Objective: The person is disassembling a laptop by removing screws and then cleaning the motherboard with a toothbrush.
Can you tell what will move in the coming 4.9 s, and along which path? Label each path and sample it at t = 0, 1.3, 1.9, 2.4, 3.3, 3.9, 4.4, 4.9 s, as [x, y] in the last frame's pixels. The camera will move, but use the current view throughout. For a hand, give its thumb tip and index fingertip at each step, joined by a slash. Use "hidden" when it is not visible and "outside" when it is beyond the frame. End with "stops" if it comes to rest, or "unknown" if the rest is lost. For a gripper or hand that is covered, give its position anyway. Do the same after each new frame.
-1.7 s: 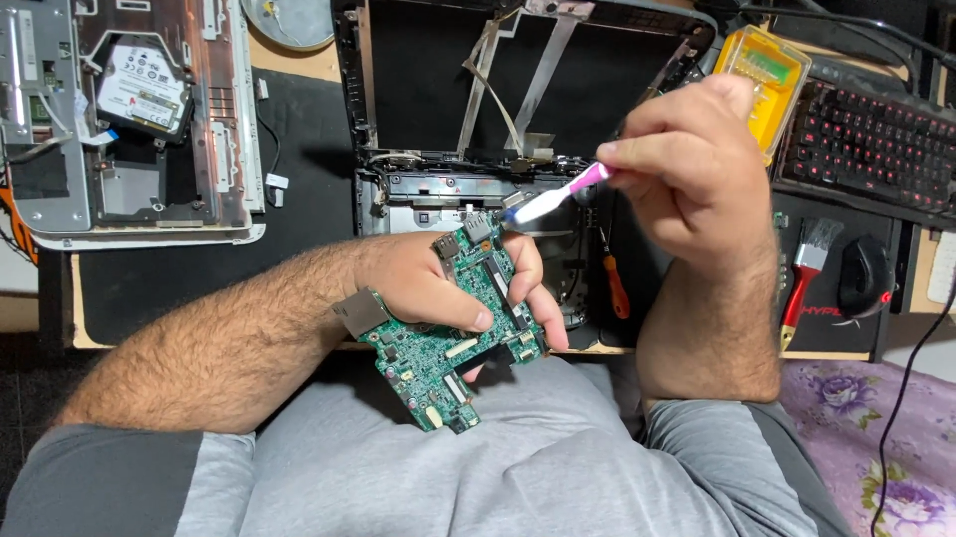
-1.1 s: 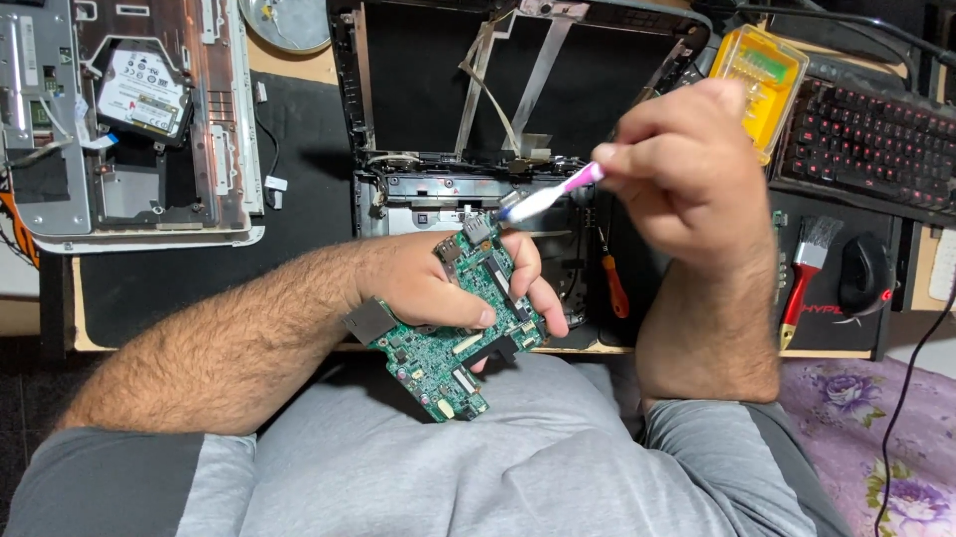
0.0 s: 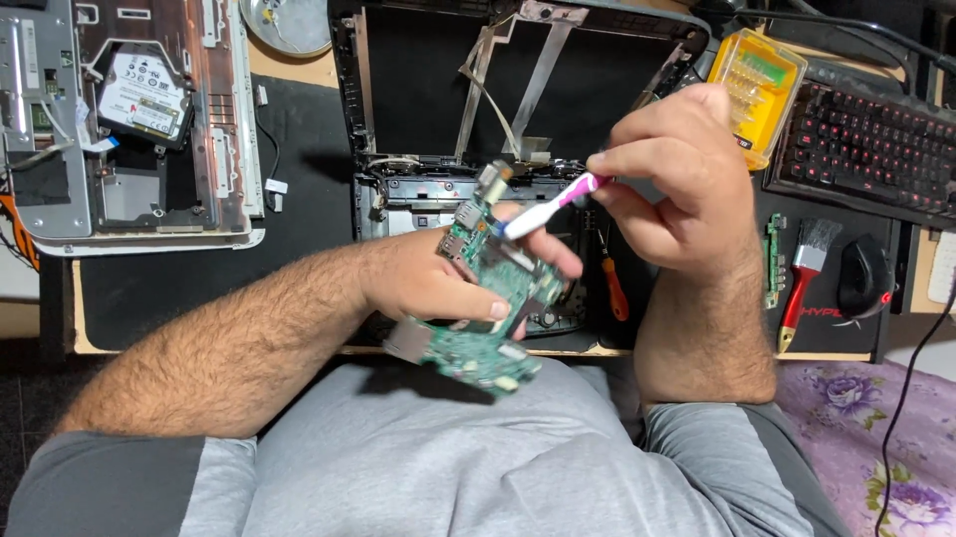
green laptop motherboard: [485, 291] [517, 204] [515, 195] [513, 189] [517, 201] [519, 219] stops
pink and white toothbrush: [571, 194] [593, 151] [558, 157] [549, 166] [604, 134] [564, 169] [545, 177] [599, 144]
left hand: [508, 316]/[572, 273] [508, 256]/[507, 248] [504, 252]/[532, 194] [499, 248]/[513, 230] [497, 256]/[523, 238] [499, 266]/[476, 276] [500, 264]/[505, 259] [496, 258]/[462, 269]
right hand: [593, 182]/[594, 168] [616, 145]/[629, 140] [589, 149]/[604, 154] [584, 154]/[594, 165] [636, 135]/[647, 128] [594, 166]/[611, 164] [571, 173]/[587, 170] [627, 146]/[639, 143]

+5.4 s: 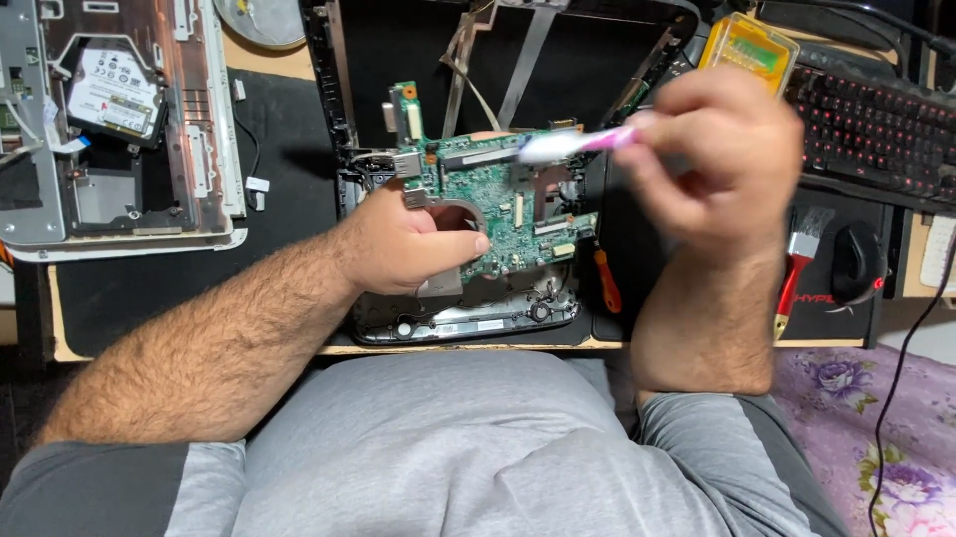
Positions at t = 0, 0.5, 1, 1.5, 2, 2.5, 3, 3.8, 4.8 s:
pink and white toothbrush: [592, 142] [593, 136] [566, 165] [581, 147] [548, 161] [558, 160] [549, 170] [552, 159] [542, 165]
left hand: [479, 242]/[436, 266] [472, 241]/[425, 264] [473, 239]/[487, 218] [471, 241]/[472, 237] [479, 234]/[494, 216] [483, 242]/[495, 233] [483, 239]/[500, 215] [480, 239]/[486, 233] [477, 236]/[482, 229]
right hand: [621, 145]/[633, 139] [614, 134]/[638, 128] [587, 169]/[616, 165] [594, 159]/[625, 149] [571, 155]/[588, 143] [583, 147]/[605, 146] [572, 161]/[596, 157] [574, 150]/[603, 150] [564, 159]/[594, 159]

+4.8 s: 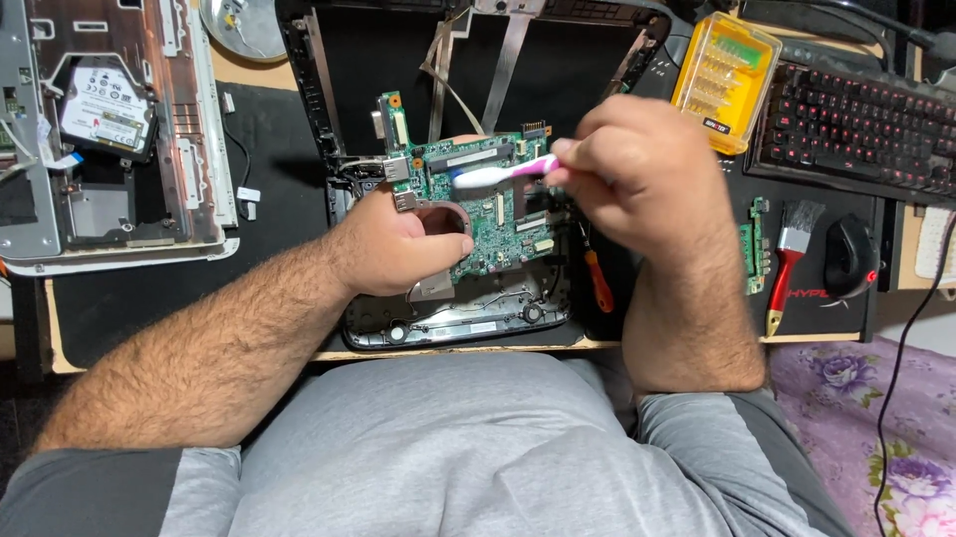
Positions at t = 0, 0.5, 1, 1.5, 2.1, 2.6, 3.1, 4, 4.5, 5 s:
green laptop motherboard: [476, 198] [478, 211] [478, 201] [477, 203] [478, 205] [479, 210] [482, 214] [481, 223] [481, 226] [485, 235]
pink and white toothbrush: [523, 169] [500, 195] [525, 165] [506, 174] [509, 172] [512, 179] [528, 173] [547, 166] [518, 175] [519, 182]
left hand: [464, 241]/[470, 233] [473, 241]/[493, 163] [467, 240]/[475, 233] [469, 247]/[485, 214] [469, 248]/[476, 233] [474, 253]/[499, 181] [476, 252]/[504, 178] [466, 259]/[437, 269] [466, 266]/[473, 254] [471, 274]/[452, 268]
right hand: [544, 162]/[574, 161] [520, 194]/[550, 188] [546, 166]/[568, 157] [522, 175]/[546, 160] [524, 173]/[552, 160] [530, 184]/[551, 162] [545, 173]/[570, 156] [571, 167]/[599, 162] [544, 168]/[571, 171] [544, 172]/[575, 175]

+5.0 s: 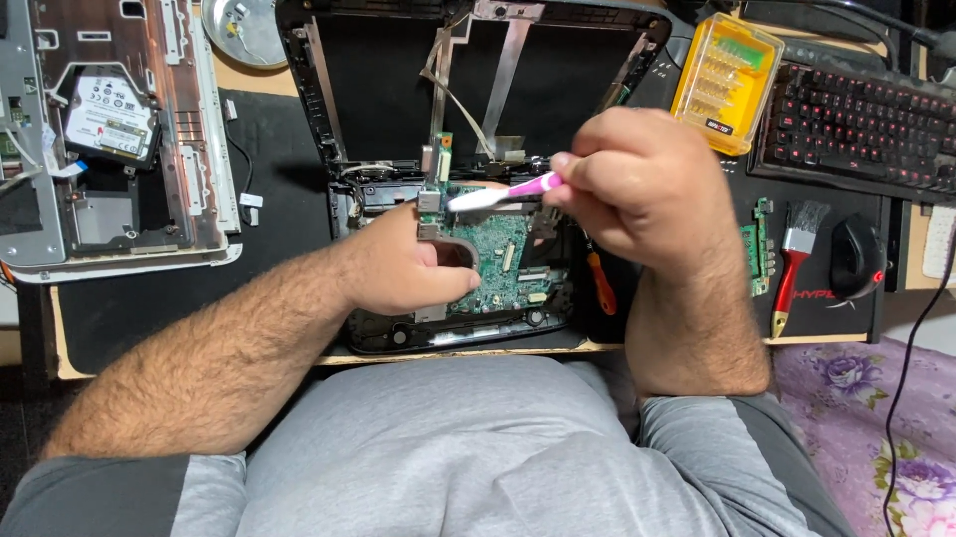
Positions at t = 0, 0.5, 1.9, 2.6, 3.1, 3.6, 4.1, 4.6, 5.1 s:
green laptop motherboard: [487, 242] [478, 229] [483, 237] [482, 239] [482, 244] [486, 249] [478, 229] [477, 225] [476, 214]
pink and white toothbrush: [521, 189] [544, 177] [522, 183] [522, 186] [515, 188] [518, 193] [529, 170] [508, 178] [540, 172]
left hand: [473, 280]/[454, 274] [466, 266]/[511, 200] [471, 269]/[503, 234] [471, 275]/[518, 202] [471, 274]/[514, 194] [482, 285]/[521, 212] [468, 258]/[509, 200] [470, 255]/[507, 184] [470, 247]/[502, 173]
right hand: [546, 179]/[577, 182] [570, 177]/[598, 169] [543, 181]/[570, 176] [542, 185]/[564, 174] [528, 197]/[539, 179] [523, 192]/[542, 182] [546, 169]/[571, 159] [532, 182]/[554, 173] [556, 169]/[589, 157]

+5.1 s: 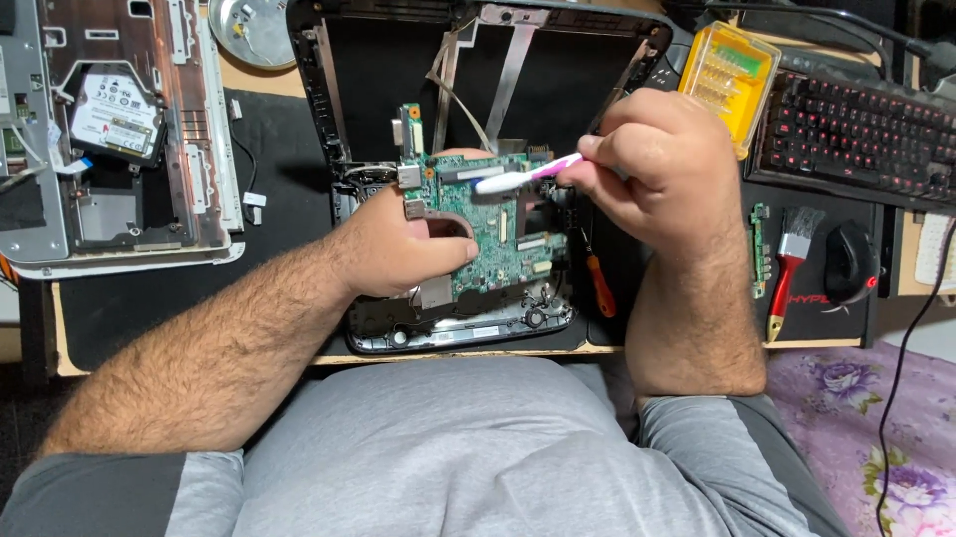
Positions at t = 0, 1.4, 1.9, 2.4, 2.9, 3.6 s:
green laptop motherboard: [480, 213] [469, 201] [469, 211] [470, 200] [459, 182] [473, 188]
pink and white toothbrush: [544, 172] [512, 202] [497, 235] [505, 213] [485, 210] [515, 212]
left hand: [473, 245]/[505, 172] [476, 236]/[485, 158] [482, 240]/[498, 176] [480, 237]/[489, 158] [462, 225]/[468, 117] [458, 209]/[483, 130]
right hand: [559, 168]/[592, 157] [521, 205]/[561, 186] [491, 243]/[544, 226] [506, 217]/[553, 195] [481, 217]/[542, 202] [519, 226]/[566, 193]

